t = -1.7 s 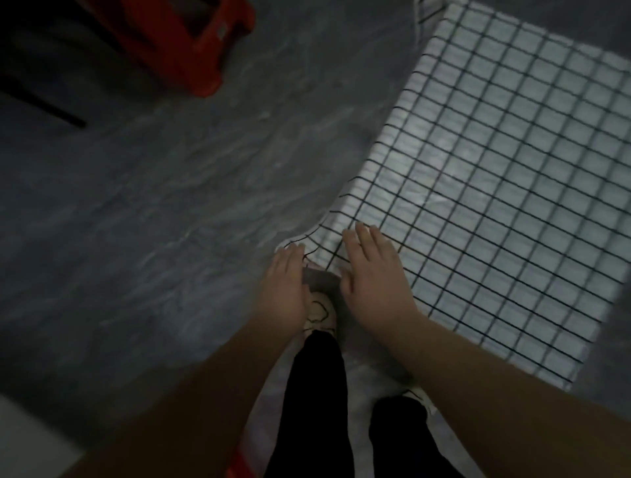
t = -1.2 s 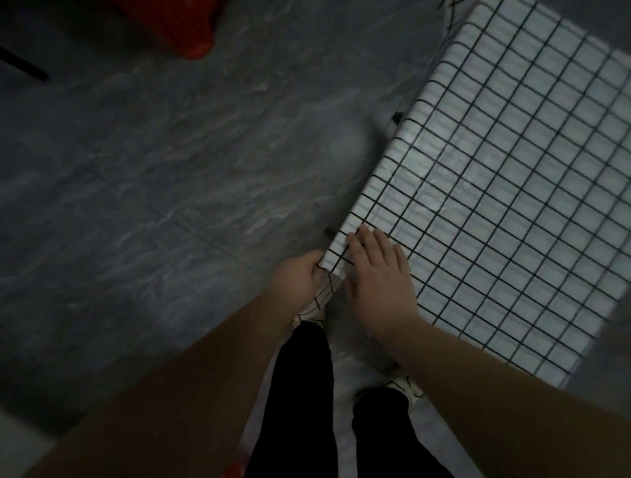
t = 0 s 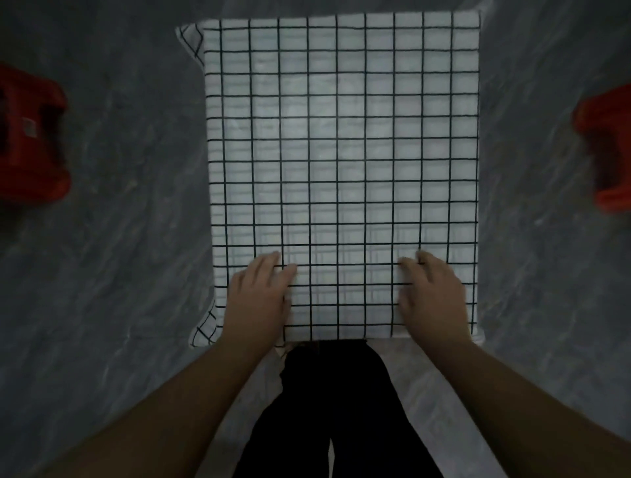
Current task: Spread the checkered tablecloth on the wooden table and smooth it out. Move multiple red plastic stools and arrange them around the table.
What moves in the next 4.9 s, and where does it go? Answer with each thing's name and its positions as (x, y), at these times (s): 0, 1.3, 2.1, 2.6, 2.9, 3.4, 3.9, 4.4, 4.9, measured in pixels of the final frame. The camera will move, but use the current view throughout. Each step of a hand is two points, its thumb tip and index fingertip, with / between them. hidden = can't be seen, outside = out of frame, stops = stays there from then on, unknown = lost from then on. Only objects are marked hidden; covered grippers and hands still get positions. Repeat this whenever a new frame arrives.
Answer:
white checkered tablecloth: (343, 177) (345, 173) (343, 180) (343, 211) stops
left hand: (283, 303)/(289, 270) (288, 130)/(301, 100) (253, 126)/(249, 93) (161, 123)/(140, 49) unknown
right hand: (408, 294)/(406, 263) (391, 117)/(389, 84) (436, 101)/(441, 71) (468, 110)/(501, 2) unknown

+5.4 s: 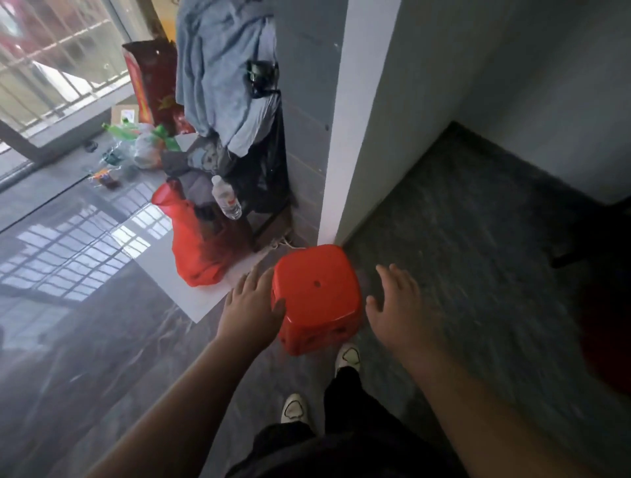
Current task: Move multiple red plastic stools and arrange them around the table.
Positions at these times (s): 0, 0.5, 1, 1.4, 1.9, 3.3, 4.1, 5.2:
plain red plastic stool: (317, 294) (317, 294) (318, 291) (325, 283) (336, 249) outside outside (394, 460)
left hand: (283, 297)/(269, 264) (294, 281)/(279, 266) (299, 289)/(271, 282) (301, 276)/(270, 261) (295, 231)/(261, 194) outside outside outside
right hand: (370, 292)/(382, 260) (344, 266)/(349, 247) (339, 274)/(351, 268) (348, 264)/(365, 259) (372, 245)/(419, 228) outside outside outside

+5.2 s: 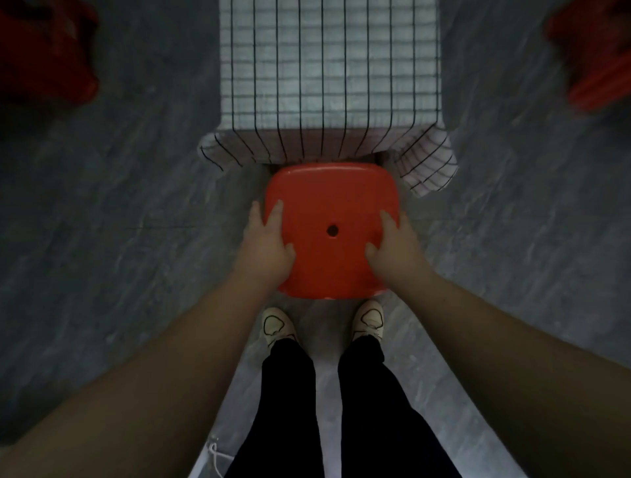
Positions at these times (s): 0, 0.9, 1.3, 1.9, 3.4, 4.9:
plain red plastic stool: (332, 231) (378, 205) stops
red stool with floral seat: (594, 54) (594, 54) (594, 54) (594, 54) outside outside

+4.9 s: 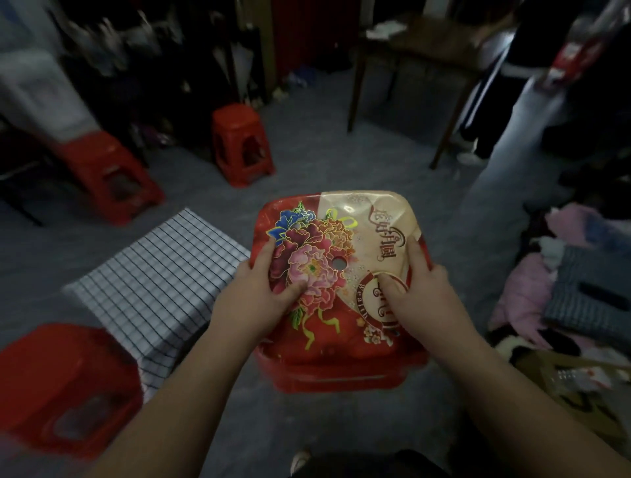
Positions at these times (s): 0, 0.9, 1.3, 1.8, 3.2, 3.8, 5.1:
red stool with floral seat: (338, 276) (212, 266) (213, 287) (243, 326) (250, 337) stops
left hand: (308, 279)/(272, 235) (202, 247)/(127, 244) (203, 270)/(142, 274) (229, 325)/(187, 324) (164, 277)/(132, 268) (242, 172)/(216, 161) (261, 52)/(248, 46)
right hand: (381, 270)/(413, 232) (246, 213)/(247, 173) (243, 237)/(237, 200) (251, 296)/(246, 269) (206, 250)/(195, 225) (274, 152)/(269, 132) (281, 43)/(282, 30)

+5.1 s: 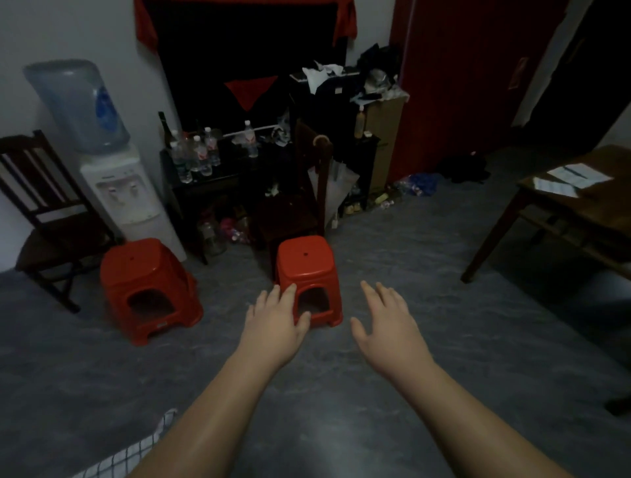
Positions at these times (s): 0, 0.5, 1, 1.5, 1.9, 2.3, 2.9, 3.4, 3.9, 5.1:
plain red plastic stool: (309, 276) (309, 276) (309, 276) (309, 276) (308, 278) (305, 261) (292, 198) (266, 207) (259, 313) (237, 467)
left hand: (307, 312)/(291, 282) (314, 233)/(301, 217) (304, 213)/(292, 206) (293, 237)/(282, 232) (291, 253)/(274, 256) (291, 236)/(271, 238) (281, 174)/(258, 171) (257, 188)/(224, 194) (260, 321)/(219, 369) outside
right hand: (352, 316)/(367, 277) (350, 221)/(357, 202) (335, 201)/(338, 199) (321, 229)/(323, 225) (316, 246)/(325, 242) (314, 233)/(322, 228) (309, 164)/(307, 151) (277, 164)/(264, 146) (256, 260)/(220, 239) (237, 434)/(204, 427)

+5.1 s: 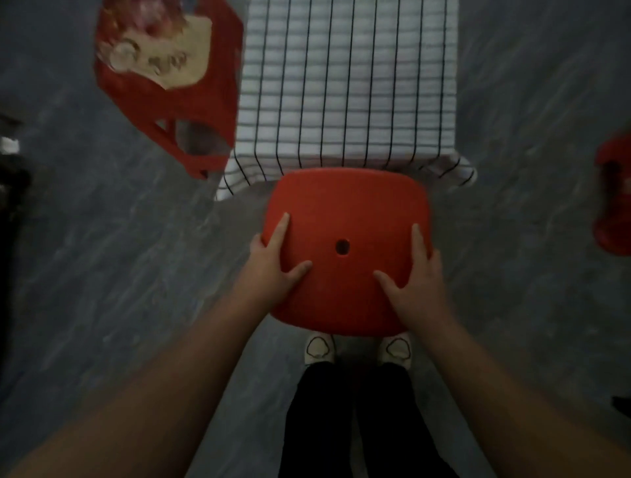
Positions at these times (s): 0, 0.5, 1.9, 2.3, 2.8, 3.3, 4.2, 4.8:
plain red plastic stool: (343, 248) (344, 252) (367, 232) stops
plain red plastic stool: (613, 195) (613, 195) (613, 195) (613, 195) (613, 195) (613, 195) outside outside
right hand: (376, 270)/(419, 222) (365, 270)/(400, 228) unknown

